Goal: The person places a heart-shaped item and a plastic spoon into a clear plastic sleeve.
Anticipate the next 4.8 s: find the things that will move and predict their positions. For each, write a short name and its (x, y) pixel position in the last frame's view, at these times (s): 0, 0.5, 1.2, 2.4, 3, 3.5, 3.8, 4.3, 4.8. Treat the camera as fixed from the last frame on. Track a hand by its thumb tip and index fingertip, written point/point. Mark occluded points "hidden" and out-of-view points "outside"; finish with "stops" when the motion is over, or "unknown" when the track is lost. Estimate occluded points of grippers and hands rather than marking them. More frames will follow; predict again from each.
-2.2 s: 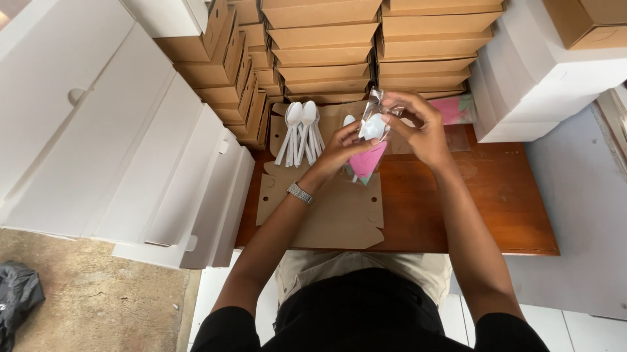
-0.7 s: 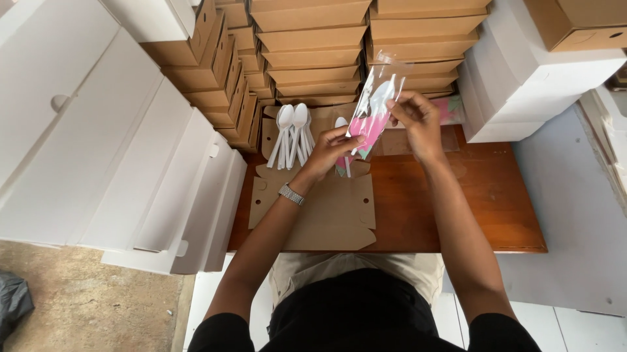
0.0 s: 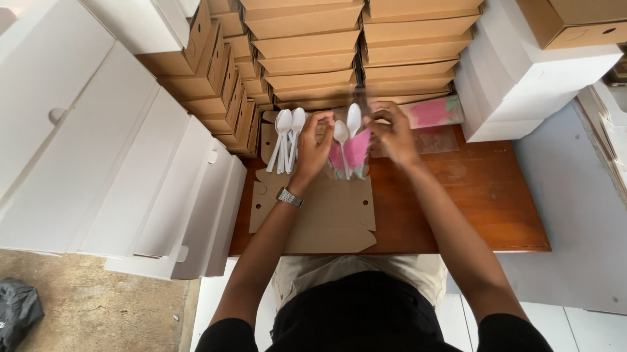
clear sleeve with pink motif and spoon: (357, 139) (336, 155) (319, 154) stops
clear sleeve with pink motif: (421, 113) (421, 113) (421, 113) (407, 108) (363, 141) (355, 136) (342, 143) (342, 153) (346, 153)
left hand: (332, 128)/(333, 115) (345, 147)/(346, 138) (348, 141)/(342, 132) (355, 147)/(362, 146) (364, 150)/(363, 143) (353, 134)/(348, 120) (349, 129)/(350, 119) (357, 133)/(360, 130) (358, 133)/(361, 136)
right hand: (367, 119)/(371, 105) (355, 137)/(354, 121) (393, 130)/(391, 127) (406, 110)/(404, 108) (382, 107)/(376, 110) (358, 136)/(353, 126) (353, 137)/(346, 133) (374, 113)/(369, 123) (390, 107)/(372, 128)

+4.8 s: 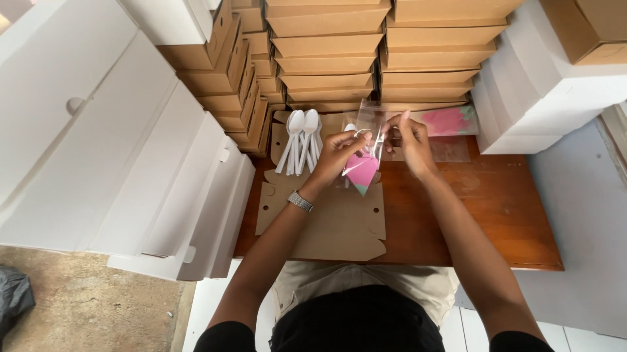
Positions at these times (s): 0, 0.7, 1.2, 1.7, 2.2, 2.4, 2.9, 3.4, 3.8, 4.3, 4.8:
clear sleeve with pink motif: (364, 154) (370, 141) (375, 157) (384, 179) (364, 159) (361, 158) (350, 129) (367, 135) (380, 145) (379, 151) (381, 146)
white plastic spoon: hidden hidden hidden (312, 138) (308, 127) (307, 125) (385, 116) (467, 109) (458, 107) (417, 128) (400, 134)
left hand: (371, 134)/(373, 138) (377, 147)/(376, 139) (382, 157)/(385, 153) (391, 182)/(396, 175) (370, 158)/(375, 152) (366, 156)/(371, 149) (354, 131)/(354, 126) (374, 142)/(376, 125) (386, 161)/(384, 153) (384, 157)/(388, 151) (385, 154)/(391, 147)
right hand: (403, 110)/(383, 130) (388, 120)/(389, 132) (379, 123)/(382, 130) (314, 119)/(322, 116) (307, 106)/(312, 106) (311, 102)/(316, 103) (406, 102)/(409, 103) (507, 97)/(502, 107) (502, 100)/(500, 111) (446, 110)/(451, 118) (412, 113)/(421, 115)

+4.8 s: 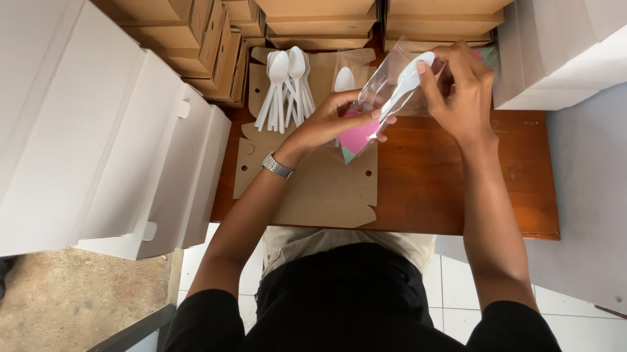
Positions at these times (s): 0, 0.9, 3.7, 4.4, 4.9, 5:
clear sleeve with pink motif: (377, 106) (379, 104) (347, 92) stops
white plastic spoon: (402, 90) (385, 99) (345, 87) stops
left hand: (380, 119)/(389, 109) (390, 124)/(392, 97) (359, 88)/(358, 73) (346, 86)/(346, 74) (360, 91)/(355, 73) (358, 90)/(335, 59)
right hand: (421, 62)/(432, 64) (412, 62)/(413, 61) unknown

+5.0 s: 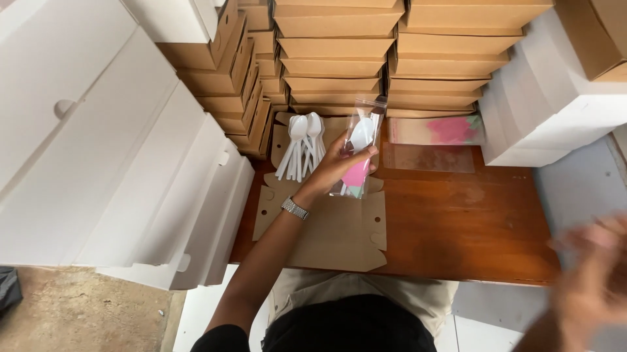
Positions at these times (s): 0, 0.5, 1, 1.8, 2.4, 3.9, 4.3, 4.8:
clear sleeve with pink motif: (360, 152) (363, 155) (372, 168) (376, 176) (371, 164) (360, 154) (357, 162) (354, 163)
white plastic spoon: (359, 147) (362, 152) (372, 164) (377, 174) (370, 164) (357, 150) (355, 155) (352, 157)
wooden toothpick: hidden (418, 109) (404, 120) (397, 144) hidden hidden hidden hidden
left hand: (374, 152)/(351, 127) (369, 148)/(373, 142) (384, 172)/(386, 154) (390, 176)/(393, 157) (382, 169)/(385, 150) (346, 133)/(346, 128) (355, 148)/(350, 132) (354, 152)/(351, 132)
right hand: (604, 232)/(583, 236) (424, 106)/(420, 98) (417, 110)/(418, 103) (399, 138)/(399, 143) (425, 119)/(410, 117) (363, 142)/(378, 122) (361, 151)/(374, 127) (366, 155)/(367, 135)

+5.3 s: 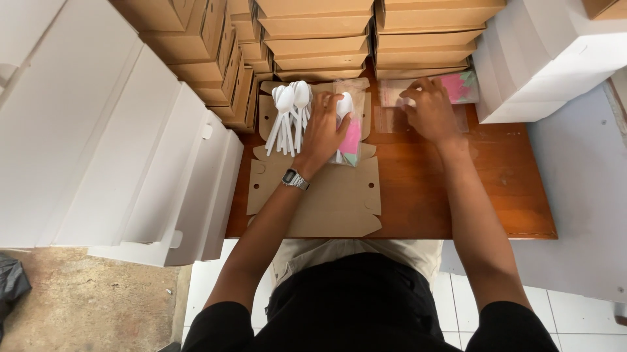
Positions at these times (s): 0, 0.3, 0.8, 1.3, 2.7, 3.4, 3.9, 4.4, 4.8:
clear sleeve with pink motif: (429, 90) (429, 90) (429, 91) (428, 75) (359, 128) (372, 117) (337, 120) (341, 115) (343, 182)
left hand: (348, 115)/(342, 99) (356, 114)/(345, 100) (353, 112)/(352, 100) (366, 116)/(366, 106) (364, 100)/(361, 97) (363, 110)/(351, 103) (346, 101)/(353, 101) (342, 96)/(346, 88) (358, 167)/(367, 142)
right hand: (406, 107)/(402, 98) (409, 107)/(406, 101) (408, 102)/(411, 101) (421, 70)/(422, 70) (380, 91)/(379, 83) (383, 89)/(386, 89) (354, 108)/(345, 95) (389, 81)/(377, 85) (308, 95)/(316, 93)

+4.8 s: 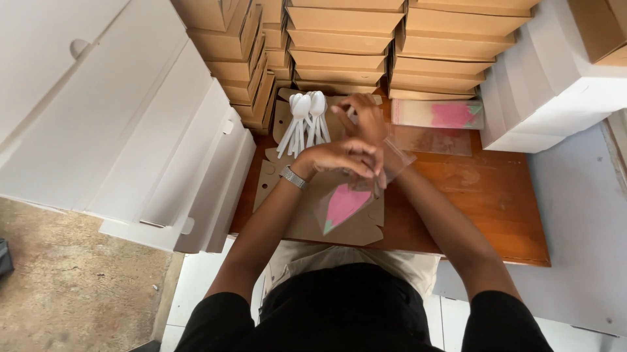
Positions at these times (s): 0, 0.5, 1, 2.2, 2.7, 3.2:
clear sleeve with pink motif: (361, 191) (363, 190) (364, 162) (374, 155) stops
white plastic spoon: hidden (324, 109) (419, 77) (390, 124) (383, 135) (380, 148)
left hand: (374, 179)/(383, 157) (382, 181)/(390, 179) (377, 157)/(372, 157) (385, 148)/(380, 141) (386, 142)/(383, 135) (388, 138)/(383, 136)
right hand: (330, 106)/(337, 105) (328, 91)/(331, 89) (458, 68)/(456, 75) (403, 106)/(411, 104) (400, 108)/(397, 106) (433, 128)/(431, 113)

